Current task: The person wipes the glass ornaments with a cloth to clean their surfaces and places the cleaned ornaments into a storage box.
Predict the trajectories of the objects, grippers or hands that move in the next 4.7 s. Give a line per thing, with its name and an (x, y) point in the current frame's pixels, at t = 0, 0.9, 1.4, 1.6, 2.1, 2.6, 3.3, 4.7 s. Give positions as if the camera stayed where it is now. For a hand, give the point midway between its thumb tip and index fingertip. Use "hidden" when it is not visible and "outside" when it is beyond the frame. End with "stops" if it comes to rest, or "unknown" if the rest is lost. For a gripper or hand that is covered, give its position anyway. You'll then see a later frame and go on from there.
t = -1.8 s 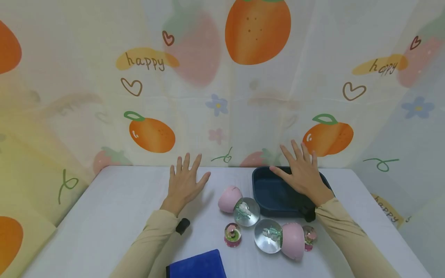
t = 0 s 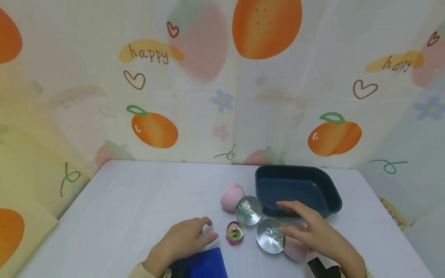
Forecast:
blue cleaning cloth: (205, 266) (209, 267) (207, 266) (207, 265) (206, 259) (201, 237) (223, 225) (234, 240)
large glass globe with pink base: (282, 239) (280, 237) (280, 236) (279, 239) (276, 237) (269, 239) (258, 238) (254, 242)
left hand: (212, 230) (205, 263) (206, 257) (204, 255) (198, 246) (186, 221) (217, 232) (238, 230)
right hand: (273, 216) (271, 234) (271, 237) (271, 237) (265, 236) (258, 237) (249, 233) (246, 240)

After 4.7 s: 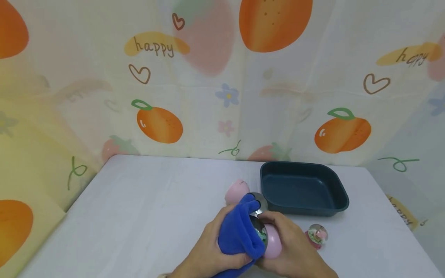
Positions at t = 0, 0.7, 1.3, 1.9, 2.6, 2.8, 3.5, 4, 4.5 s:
blue cleaning cloth: (238, 236) (229, 231) (221, 225) (233, 233) (233, 232) (234, 233) (227, 230) (241, 234) (230, 231)
large glass globe with pink base: (258, 239) (261, 232) (260, 233) (266, 231) (265, 232) (262, 232) (260, 238) stops
left hand: (243, 227) (233, 222) (222, 219) (234, 224) (236, 227) (238, 229) (233, 223) (247, 237) (233, 225)
right hand: (250, 236) (256, 227) (257, 226) (263, 219) (262, 221) (260, 224) (261, 227) (256, 227) (259, 230)

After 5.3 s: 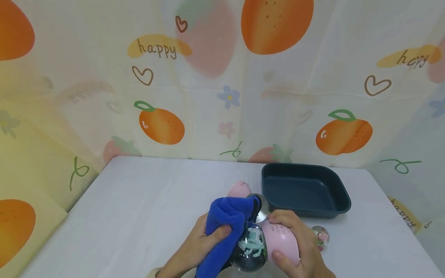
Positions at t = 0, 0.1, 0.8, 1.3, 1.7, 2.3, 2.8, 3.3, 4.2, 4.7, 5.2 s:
blue cleaning cloth: (225, 229) (225, 229) (230, 231) (235, 233) (231, 232) (236, 231) (235, 233) (231, 232) (234, 238) (234, 233) (227, 229)
large glass globe with pink base: (264, 246) (264, 246) (270, 234) (267, 233) (265, 232) (265, 232) (267, 235) (263, 233) (274, 235) (264, 231) (259, 229)
left hand: (230, 219) (231, 220) (236, 226) (238, 230) (237, 223) (241, 228) (240, 232) (236, 218) (238, 233) (238, 229) (234, 217)
right hand: (267, 231) (267, 231) (275, 221) (270, 220) (267, 219) (267, 219) (268, 215) (265, 222) (273, 213) (265, 217) (260, 222)

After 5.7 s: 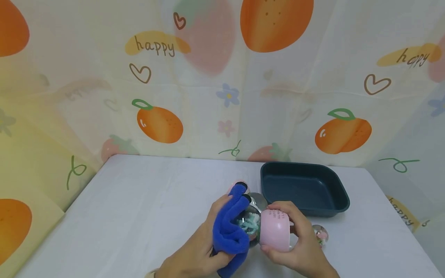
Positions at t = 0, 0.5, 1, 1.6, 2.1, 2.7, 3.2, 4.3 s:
blue cleaning cloth: (229, 230) (232, 233) (216, 223) (236, 235) (228, 238) (229, 246) (224, 244) (217, 235)
large glass globe with pink base: (259, 229) (254, 236) (253, 235) (252, 242) (251, 253) (252, 262) (255, 259) (266, 241)
left hand: (232, 221) (236, 220) (218, 204) (243, 232) (236, 229) (234, 246) (228, 253) (223, 228)
right hand: (260, 224) (255, 234) (256, 234) (251, 237) (249, 252) (253, 261) (264, 259) (267, 243)

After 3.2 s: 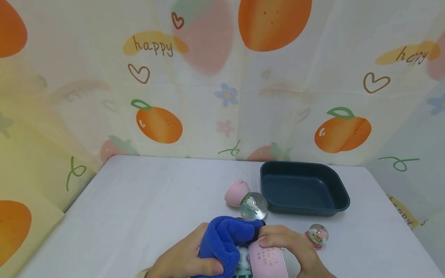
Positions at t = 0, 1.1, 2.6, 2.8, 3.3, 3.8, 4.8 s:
blue cleaning cloth: (224, 244) (216, 235) (227, 230) (228, 228) (235, 235) (234, 234) (222, 222)
large glass globe with pink base: (254, 259) (265, 241) (265, 231) (264, 230) (269, 242) (270, 230) (264, 224)
left hand: (228, 253) (223, 228) (227, 221) (229, 219) (238, 226) (237, 225) (226, 210)
right hand: (264, 258) (267, 243) (269, 220) (268, 220) (258, 222) (260, 222) (261, 216)

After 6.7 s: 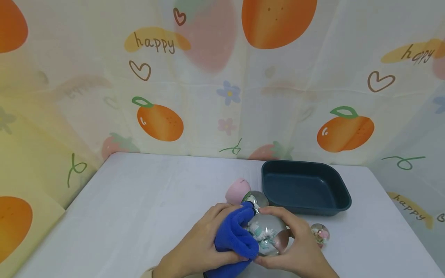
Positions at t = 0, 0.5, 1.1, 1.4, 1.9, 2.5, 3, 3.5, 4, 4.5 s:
blue cleaning cloth: (234, 239) (224, 239) (230, 243) (226, 243) (223, 243) (222, 241) (222, 240) (216, 236) (220, 238) (239, 235)
large glass globe with pink base: (257, 238) (257, 247) (258, 249) (259, 251) (259, 259) (258, 258) (261, 256) (261, 251) (264, 238) (268, 228)
left hand: (241, 228) (232, 225) (238, 237) (235, 229) (232, 238) (233, 228) (225, 239) (220, 232) (231, 228) (242, 234)
right hand: (253, 229) (253, 236) (256, 241) (255, 242) (261, 248) (260, 252) (266, 251) (264, 244) (267, 228) (265, 210)

